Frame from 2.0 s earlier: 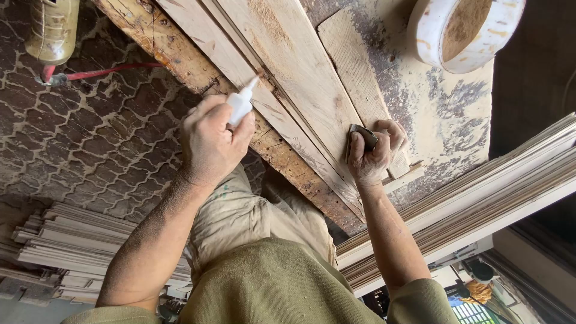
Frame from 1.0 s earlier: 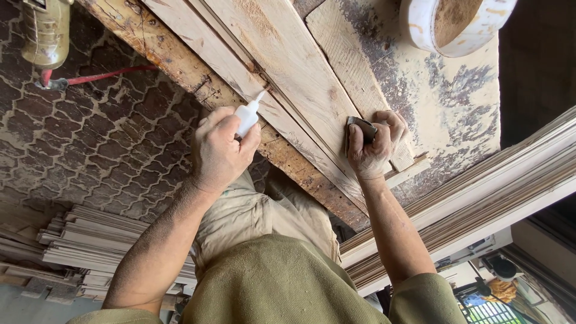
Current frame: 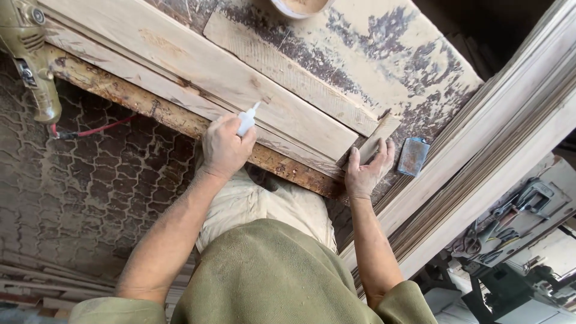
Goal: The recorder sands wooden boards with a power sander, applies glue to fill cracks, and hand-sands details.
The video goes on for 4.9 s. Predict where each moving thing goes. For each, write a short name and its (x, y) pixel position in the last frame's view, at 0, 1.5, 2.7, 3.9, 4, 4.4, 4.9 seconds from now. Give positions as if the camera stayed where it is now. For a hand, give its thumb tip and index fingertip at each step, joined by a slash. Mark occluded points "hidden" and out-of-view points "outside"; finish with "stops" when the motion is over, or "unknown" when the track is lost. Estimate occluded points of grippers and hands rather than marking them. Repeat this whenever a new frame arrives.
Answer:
small white glue bottle: (246, 121) (249, 108) (397, 161) stops
power sander with yellow disc: (29, 54) (29, 54) outside outside outside (111, 84) (175, 115)
left hand: (253, 127)/(241, 131) (253, 113)/(246, 117) (100, 64)/(11, 17) outside outside (139, 119)/(84, 77) (211, 151)/(171, 117)
right hand: (351, 148)/(380, 139) (352, 149)/(381, 139) (383, 165)/(416, 166) (30, 185)/(41, 136) (19, 197)/(36, 136) (277, 165)/(289, 155) (364, 171)/(385, 163)

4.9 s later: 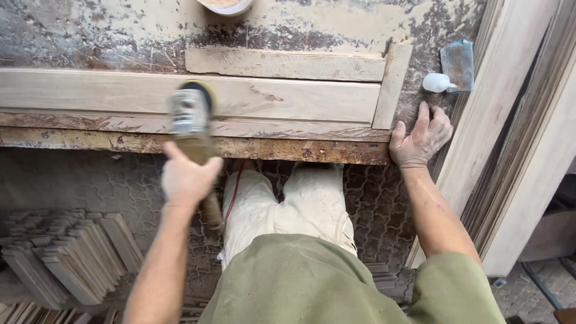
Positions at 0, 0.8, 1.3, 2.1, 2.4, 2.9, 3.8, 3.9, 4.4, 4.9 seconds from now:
power sander with yellow disc: (193, 144) (356, 126) (265, 130) (272, 143) (341, 156) (282, 152) (55, 148) (71, 147) (244, 141) (99, 141)
left hand: (218, 161)/(178, 146) (354, 161)/(336, 134) (288, 154)/(250, 132) (287, 173)/(253, 149) (339, 189)/(317, 160) (288, 182)/(256, 156) (73, 163)/(36, 158) (89, 164)/(54, 152) (240, 175)/(221, 147) (107, 172)/(69, 153)
right hand: (397, 121)/(420, 100) (399, 120)/(425, 100) (403, 124)/(428, 104) (402, 121)/(427, 101) (400, 121)/(425, 100) (401, 126)/(425, 105) (357, 111)/(386, 100) (355, 110)/(383, 99) (348, 106)/(382, 95) (347, 103)/(363, 96)

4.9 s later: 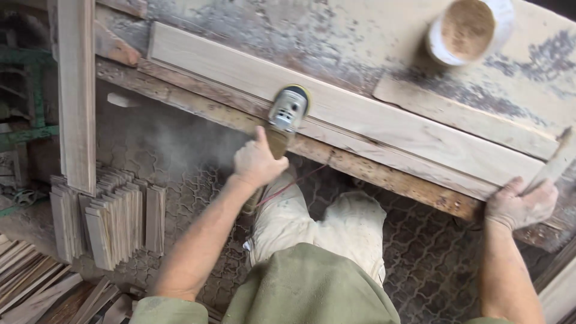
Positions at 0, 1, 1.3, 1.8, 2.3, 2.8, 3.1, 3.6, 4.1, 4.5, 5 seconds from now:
power sander with yellow disc: (282, 129) (167, 71) (214, 84) (473, 179) (262, 104) (229, 109) (363, 169) (525, 314) outside (506, 301) outside
left hand: (281, 157)/(257, 129) (187, 92)/(149, 72) (229, 108)/(196, 90) (438, 200)/(437, 167) (269, 134)/(243, 105) (239, 129)/(213, 110) (363, 192)/(330, 162) (495, 319)/(471, 284) outside outside/(395, 322) (327, 244)/(317, 229)
right hand: (517, 179)/(543, 180) (506, 166)/(538, 173) (505, 175)/(542, 184) (496, 184)/(530, 185) (500, 185)/(536, 181) (506, 193)/(544, 187) (503, 221)/(533, 210) (428, 323)/(426, 304) outside outside (544, 217)/(551, 235)

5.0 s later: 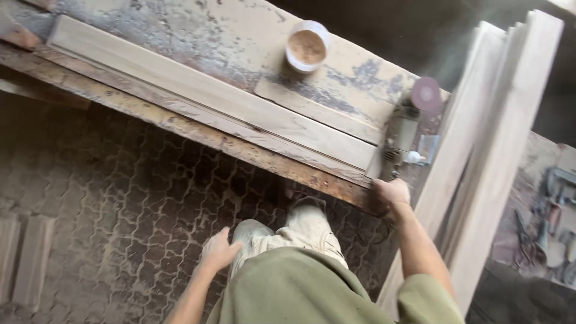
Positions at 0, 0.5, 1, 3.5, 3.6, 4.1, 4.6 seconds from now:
power sander with yellow disc: (401, 133) (409, 147) stops
long pale knotted wooden board: (220, 99) (220, 99) (228, 113) hidden hidden hidden hidden
left hand: (237, 244)/(227, 235) (220, 117)/(208, 100) (223, 111)/(214, 91) unknown
right hand: (377, 183)/(386, 196) (380, 191)/(395, 194) (318, 216)/(331, 220) (220, 224)/(223, 223) (232, 229)/(235, 229) (279, 266)/(282, 265) (395, 267)/(413, 266)

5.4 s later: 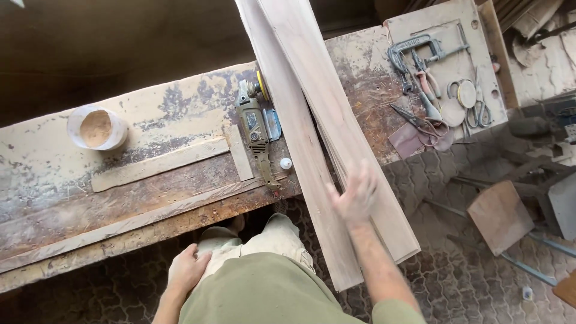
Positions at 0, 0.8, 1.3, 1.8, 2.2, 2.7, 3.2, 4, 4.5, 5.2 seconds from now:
small white glue bottle: (286, 164) (286, 164) (286, 164) (286, 164) (286, 164) (286, 164) (286, 164) (281, 160) (157, 219) (147, 216)
long pinkish wooden board: (331, 108) (326, 118) (141, 150) (70, 223) (92, 229) (94, 232) (99, 220) (109, 219) stops
left hand: (208, 255)/(198, 256) (221, 246)/(214, 242) (45, 225)/(59, 213) (14, 245)/outside (75, 240)/(57, 236) (95, 249)/(91, 238) (89, 239)/(81, 231) (190, 215)/(178, 218) (161, 215)/(153, 212) (145, 209)/(139, 217)
right hand: (329, 184)/(349, 162) (340, 184)/(353, 183) (165, 260)/(163, 263) (130, 268)/(141, 249) (194, 275)/(202, 265) (166, 239)/(172, 216) (159, 235)/(165, 218) (279, 158)/(279, 158) (144, 183)/(143, 171) (108, 146)/(107, 148)

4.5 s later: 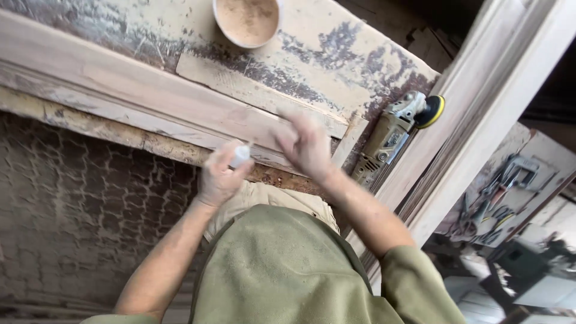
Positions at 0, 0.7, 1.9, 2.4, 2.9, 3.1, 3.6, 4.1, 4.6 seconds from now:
small white glue bottle: (239, 156) (218, 132) (210, 136) (224, 131) (236, 129) (237, 130) (238, 132) (185, 124) (207, 146)
left hand: (254, 162)/(245, 152) (228, 133)/(215, 135) (220, 136)/(208, 135) (229, 130)/(219, 134) (242, 129)/(230, 134) (245, 130)/(233, 134) (243, 133)/(233, 136) (197, 123)/(186, 115) (220, 157)/(214, 139)
right hand: (271, 132)/(274, 112) (235, 24)/(232, 26) (245, 146)/(251, 113) (243, 157)/(241, 125) (279, 169)/(278, 139) (279, 170)/(278, 140) (278, 171)/(279, 141) (203, 173)/(194, 145) (278, 183)/(300, 158)

